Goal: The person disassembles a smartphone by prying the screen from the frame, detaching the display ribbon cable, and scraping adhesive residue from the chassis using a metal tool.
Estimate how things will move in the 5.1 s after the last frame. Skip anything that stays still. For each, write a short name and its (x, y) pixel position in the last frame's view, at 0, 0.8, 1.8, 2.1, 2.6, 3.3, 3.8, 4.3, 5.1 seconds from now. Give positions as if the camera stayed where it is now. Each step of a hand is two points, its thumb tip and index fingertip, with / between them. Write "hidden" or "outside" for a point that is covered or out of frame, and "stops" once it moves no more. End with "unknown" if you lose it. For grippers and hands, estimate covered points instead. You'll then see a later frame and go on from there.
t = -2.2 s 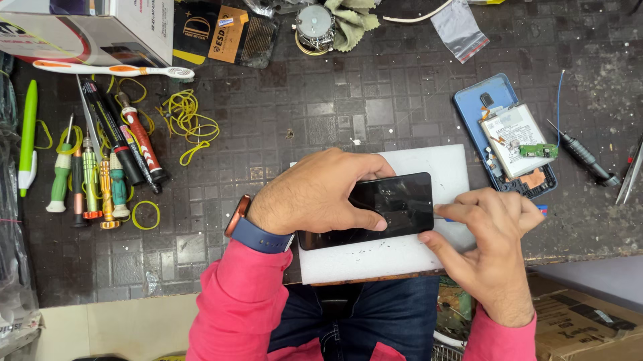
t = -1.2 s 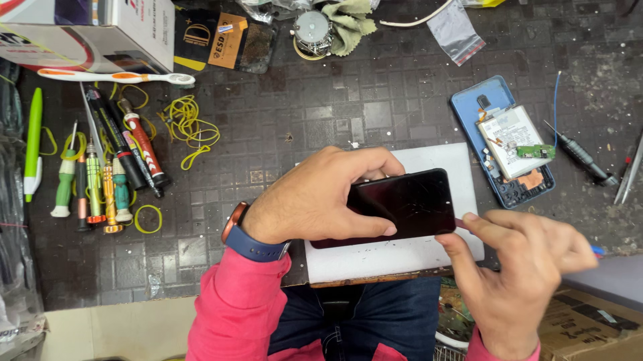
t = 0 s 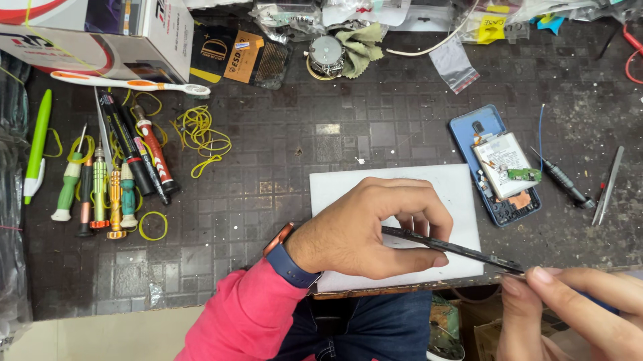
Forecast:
black smartphone with cracked screen: (447, 247) (441, 271) (433, 265) (434, 264) (427, 211) (410, 241) (411, 237) stops
blue utility knife: (595, 301) (425, 123) (294, 109) stops
black plastic sheet with orange ESD label: (240, 55) (240, 55) (236, 50) (238, 33) (576, 13) (633, 100) (605, 104) (586, 107) (580, 188)
left hand: (440, 266)/(432, 245) (413, 281)/(456, 260) (421, 286)/(450, 273) (426, 282)/(452, 270) (439, 250)/(449, 218) (409, 190)/(452, 233) (410, 187)/(456, 226) (413, 186)/(450, 235) (415, 184)/(448, 239)
right hand: (513, 282)/(544, 284) (411, 124)/(408, 108) (266, 89)/(274, 39) (268, 37)/(283, 33) (537, 111)/(549, 119) (531, 204)/(549, 198) (524, 200)/(542, 195) (515, 198)/(540, 195) (484, 203)/(520, 184)

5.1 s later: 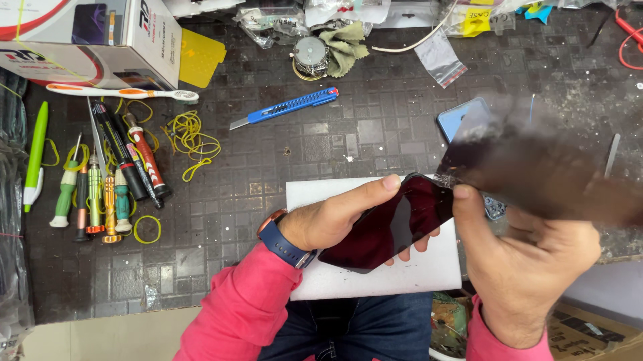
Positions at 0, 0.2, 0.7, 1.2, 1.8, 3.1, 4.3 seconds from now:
black smartphone with cracked screen: (389, 225) (388, 224) (381, 223) (384, 227) (388, 233) (389, 205) (394, 211)
black plastic sheet with orange ESD label: (548, 168) (513, 205) (471, 270) (535, 127) (524, 97) (562, 222) (559, 256)
left hand: (393, 173)/(430, 228) (390, 170)/(430, 224) (392, 170)/(423, 220) (393, 176)/(429, 228) (396, 183)/(432, 234) (325, 117)/(350, 151) (351, 164)/(344, 180)
right hand: (461, 189)/(493, 169) (457, 187)/(487, 186) (456, 198)/(495, 193) (454, 183)/(480, 156) (447, 198)/(460, 173) (461, 221)/(476, 207) (473, 238)/(480, 241)

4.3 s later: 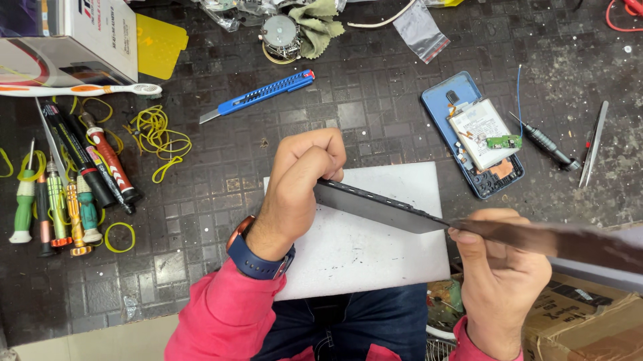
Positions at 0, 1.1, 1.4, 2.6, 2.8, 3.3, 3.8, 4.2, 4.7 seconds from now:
black plastic sheet with orange ESD label: (553, 241) (503, 249) (550, 256) (521, 286) (503, 284) (472, 272) (520, 216) (542, 225) (498, 292)
left hand: (327, 158)/(322, 175) (324, 168)/(318, 181) (330, 167)/(324, 181) (336, 167)/(327, 180) (339, 168)/(329, 182) (340, 162)/(334, 181) (340, 161)/(334, 180) (335, 161)/(332, 179) (377, 188)/(333, 186)
right hand: (463, 226)/(470, 228) (468, 236)/(481, 236) (460, 235)/(474, 233) (419, 234)/(431, 226) (402, 228)/(411, 219) (382, 219)/(390, 206) (421, 222)/(431, 215) (462, 235)/(464, 222) (449, 247)/(462, 252)

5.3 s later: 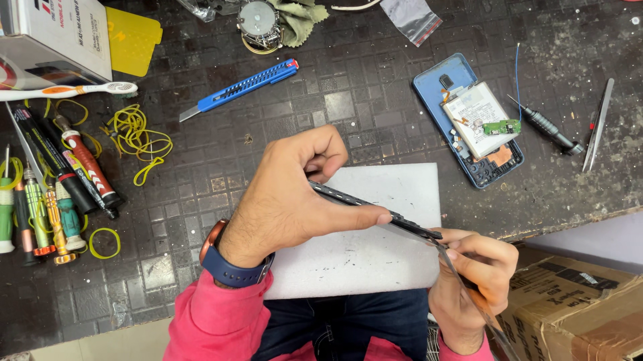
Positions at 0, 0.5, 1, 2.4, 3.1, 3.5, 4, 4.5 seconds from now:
black smartphone with cracked screen: (368, 206) (370, 206) (381, 218) (342, 208) stops
black plastic sheet with orange ESD label: (480, 306) (527, 307) (547, 299) (539, 289) (434, 300) (418, 303) (527, 293) (524, 306)
left hand: (382, 216)/(316, 181) (382, 216)/(322, 182) (399, 237)/(367, 206) (403, 234)/(378, 205) (401, 234)/(376, 204) (401, 231)/(376, 204) (407, 232)/(374, 198) (411, 227)/(376, 203)
right hand: (441, 247)/(457, 255) (437, 248)/(464, 248) (436, 230)/(466, 234) (427, 231)/(437, 223) (418, 225)/(431, 254) (416, 222)/(430, 247) (424, 218)/(437, 233) (426, 231)/(431, 233)

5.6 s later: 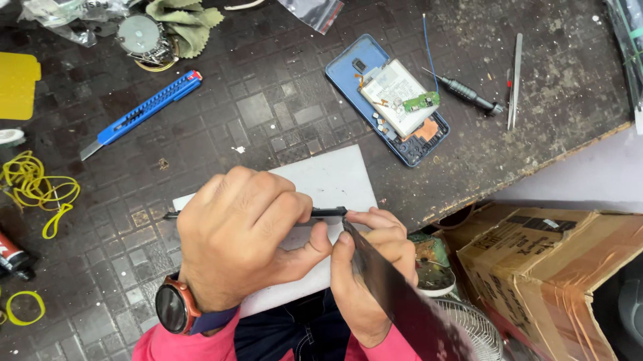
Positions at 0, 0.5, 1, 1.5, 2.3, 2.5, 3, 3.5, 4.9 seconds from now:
black smartphone with cracked screen: (256, 215) (253, 222) (255, 224) (254, 223) (255, 223) (255, 223) (256, 225) (255, 223) (261, 235)
black plastic sheet with orange ESD label: (407, 306) (362, 275) (361, 270) (358, 265) (352, 262) (353, 262) (357, 264) (375, 270) (492, 92)
left hand: (317, 218)/(299, 212) (302, 221)/(297, 221) (303, 232)/(297, 221) (310, 233)/(299, 225) (317, 233)/(301, 220) (312, 231)/(300, 221) (306, 234)/(302, 223) (306, 232)/(298, 223) (319, 225)/(297, 239)
right hand: (342, 230)/(361, 243) (341, 232)/(361, 253) (343, 236)/(364, 257) (344, 243)/(367, 262) (342, 239)/(364, 261) (341, 240)/(364, 260) (346, 240)/(370, 259) (346, 241)/(372, 253) (378, 141)/(398, 111)

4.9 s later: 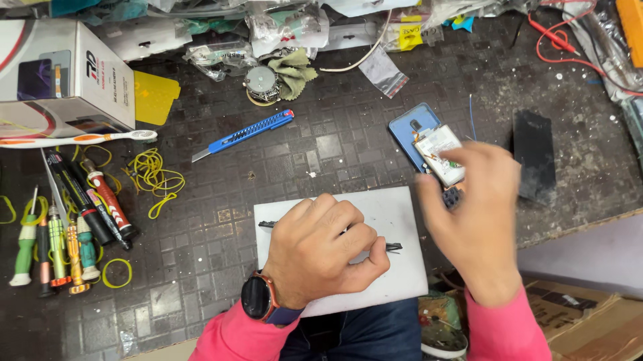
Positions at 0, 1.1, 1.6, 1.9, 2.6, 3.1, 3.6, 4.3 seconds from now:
black smartphone with cracked screen: (331, 236) (330, 237) (332, 229) (332, 230) (332, 227) (339, 217) stops
blue utility knife: (244, 134) (404, 149) (460, 240) (451, 240) (482, 283) (470, 255) (466, 259) (455, 273)
left hand: (377, 236)/(360, 243) (376, 237)/(359, 245) (371, 231)/(363, 233) (371, 230)/(363, 234) (371, 226)/(366, 229) (383, 228)/(374, 204) (386, 247)/(372, 199) (386, 245)/(370, 199)
right hand: (427, 181)/(448, 158) (413, 159)/(424, 145) (461, 236)/(472, 227) (442, 241)/(452, 230) (453, 267)/(467, 259) (454, 251)/(464, 242) (448, 256)/(460, 250) (425, 263)/(447, 257)

